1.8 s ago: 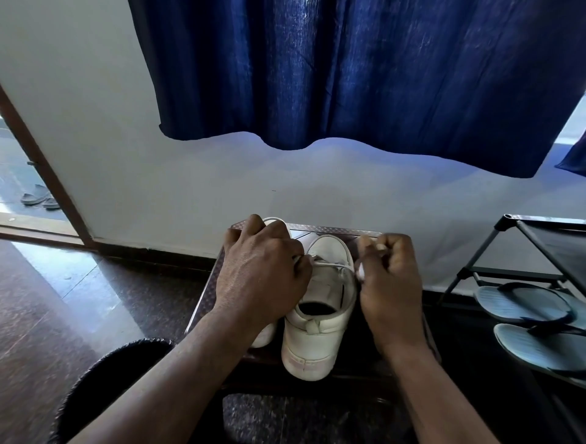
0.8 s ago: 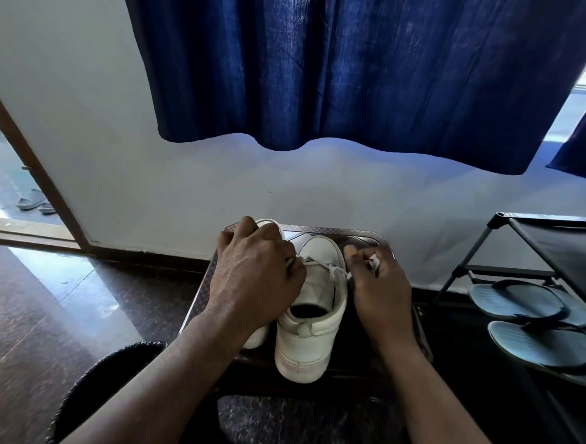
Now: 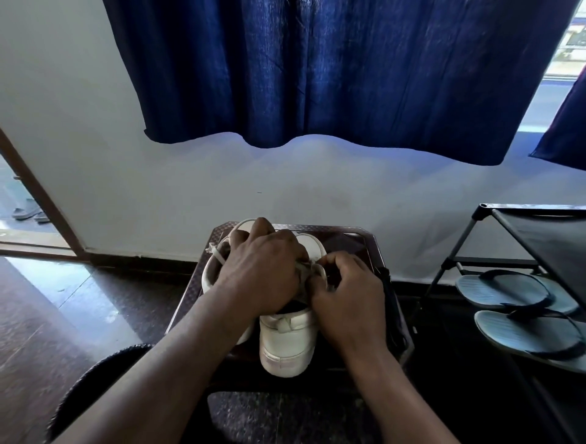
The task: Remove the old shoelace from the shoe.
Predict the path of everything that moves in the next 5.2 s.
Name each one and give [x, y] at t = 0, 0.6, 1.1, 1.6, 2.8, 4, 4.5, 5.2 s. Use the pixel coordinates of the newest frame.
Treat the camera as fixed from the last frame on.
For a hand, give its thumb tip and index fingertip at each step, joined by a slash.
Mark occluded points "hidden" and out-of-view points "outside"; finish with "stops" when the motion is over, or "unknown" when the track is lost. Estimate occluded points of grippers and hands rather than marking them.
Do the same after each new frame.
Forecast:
white shoelace: [309, 267] [299, 258] [296, 256] [293, 259] [299, 263] stops
left hand: [301, 262]/[311, 253] [273, 249]/[286, 248] [273, 246]/[286, 244] [281, 233]/[281, 241] [281, 255]/[283, 254] [291, 253]/[289, 257] [285, 231]/[284, 234] [286, 226]/[280, 228]

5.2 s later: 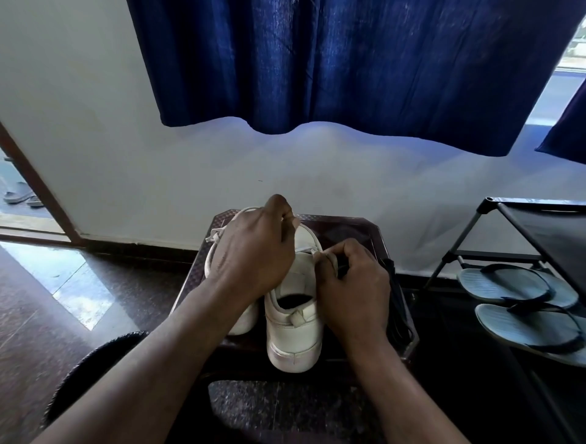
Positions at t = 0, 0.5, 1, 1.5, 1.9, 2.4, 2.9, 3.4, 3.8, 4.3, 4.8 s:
white shoelace: [304, 249] [305, 249] [299, 250] [295, 248] [334, 246] [333, 233] [319, 252] [337, 245] [334, 256] [333, 238] [322, 251]
left hand: [293, 214]/[287, 216] [290, 233]/[283, 240] [290, 246]/[283, 245] [281, 253]/[273, 255] [278, 253]/[277, 252] [279, 253]/[276, 253] stops
right hand: [324, 257]/[327, 262] [327, 257]/[323, 252] [305, 262]/[296, 233] [304, 253]/[302, 254] [369, 228]/[366, 220] [375, 211]/[375, 218] [336, 245]/[338, 262] [373, 221]/[395, 237] [345, 231]/[354, 225] [373, 216]/[361, 231] [330, 251]/[334, 261]

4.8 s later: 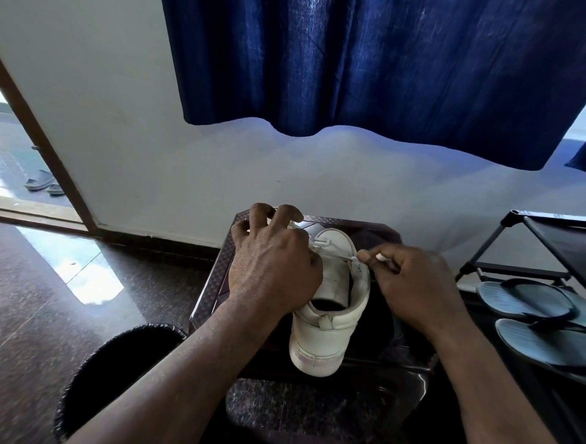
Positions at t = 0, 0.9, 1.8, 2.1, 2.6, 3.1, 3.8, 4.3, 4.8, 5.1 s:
white shoelace: [350, 255] [358, 255] [357, 257] [336, 245] [324, 229] [338, 257] [336, 240] [337, 253] [325, 242] [334, 254]
left hand: [311, 252]/[303, 253] [312, 253]/[316, 236] [333, 249]/[339, 246] [323, 227]/[332, 217] [318, 188]/[326, 207] [322, 248]/[329, 246] [331, 216]/[330, 216] [339, 242]/[326, 245] [314, 207]/[320, 217] [328, 244]/[324, 246]
right hand: [358, 256]/[361, 266] [376, 231]/[377, 247] [356, 258]/[360, 255] [362, 256]/[365, 255] [366, 262]/[360, 257] [367, 258]/[357, 258] [366, 259]/[358, 260] [365, 260]/[357, 260] stops

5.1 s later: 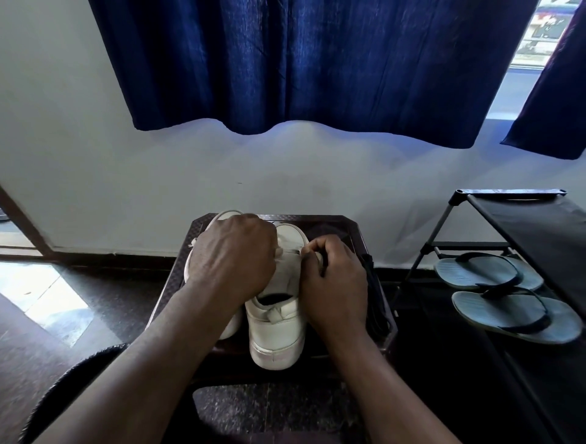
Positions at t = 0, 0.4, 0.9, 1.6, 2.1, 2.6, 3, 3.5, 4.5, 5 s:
white sneaker: [277, 298] [277, 297] [277, 297] [274, 297] [274, 300] [274, 298] [270, 297] [270, 297] [260, 298] [268, 296]
white shoelace: [285, 250] [280, 242] [280, 240] [261, 238] [272, 219] [265, 240] [278, 237] [281, 238] [241, 203] [266, 226]
left hand: [278, 241]/[275, 243] [270, 221]/[273, 220] [279, 215]/[277, 223] [263, 180]/[252, 224] [259, 195]/[279, 189] [274, 202]/[250, 223] [280, 227]/[267, 235] [271, 232]/[268, 246] [217, 179]/[233, 193] [255, 223]/[252, 228]
right hand: [310, 251]/[308, 252] [314, 253]/[308, 253] [313, 252]/[307, 251] [300, 249]/[304, 251] [272, 254]/[262, 234] [278, 256]/[273, 253] [291, 240]/[292, 234] [289, 234]/[293, 215] [260, 237]/[263, 232] [284, 220]/[288, 210]

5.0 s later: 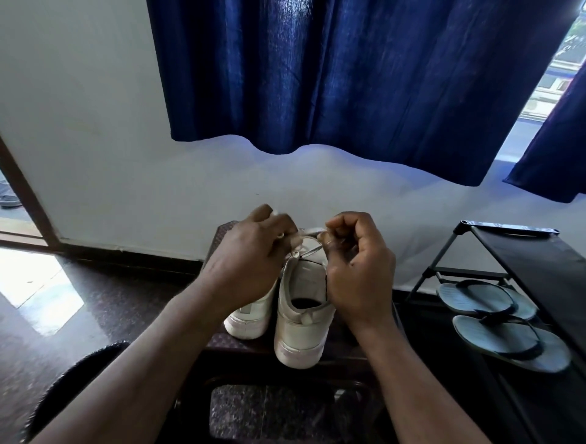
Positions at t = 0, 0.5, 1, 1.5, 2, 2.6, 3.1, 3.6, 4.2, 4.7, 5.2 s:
white shoelace: [307, 239] [296, 238] [286, 238] [282, 237] [292, 221] [297, 228] [286, 240] [269, 240] [253, 229] [224, 219] [96, 275]
left hand: [297, 235]/[293, 239] [283, 206]/[279, 220] [265, 176]/[271, 203] [269, 177]/[273, 192] [281, 189]/[287, 211] [282, 204]/[286, 214] [291, 188]/[294, 212] [246, 172]/[259, 195] [237, 186]/[254, 203] [228, 222]/[239, 196] [122, 265]/[139, 244]
right hand: [323, 235]/[330, 226] [315, 244]/[315, 236] [299, 257]/[298, 236] [309, 245]/[307, 245] [300, 252]/[302, 244] [314, 238]/[322, 229] [301, 260]/[291, 246] [317, 235]/[313, 237] [279, 240]/[278, 256] [235, 239]/[227, 235] [131, 292]/[116, 279]

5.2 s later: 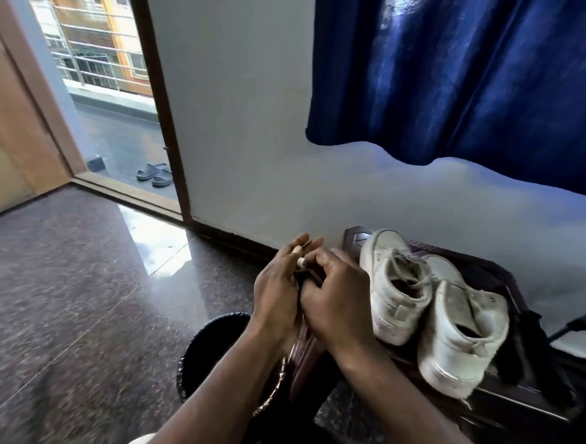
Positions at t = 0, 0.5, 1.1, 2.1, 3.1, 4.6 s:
white sneaker: [461, 330] [461, 330] [461, 330] [461, 330] [461, 326] [524, 312]
white sneaker: [396, 287] [396, 287] [396, 287] [396, 287] [400, 290] [403, 301]
white shoelace: [299, 259] [263, 265] [242, 311] [243, 389] hidden hidden
white shoelace: [406, 265] [406, 265] [406, 265] [406, 265] [406, 265] [424, 280]
left hand: [303, 253]/[313, 238] [265, 244]/[281, 248] [235, 299]/[235, 298] [299, 265]/[311, 257] [430, 301]/[405, 289] [408, 270]/[416, 265]
right hand: [309, 277]/[299, 264] [273, 253]/[268, 247] [249, 300]/[239, 295] [318, 268]/[317, 260] [445, 327]/[437, 292] [446, 265]/[456, 261]

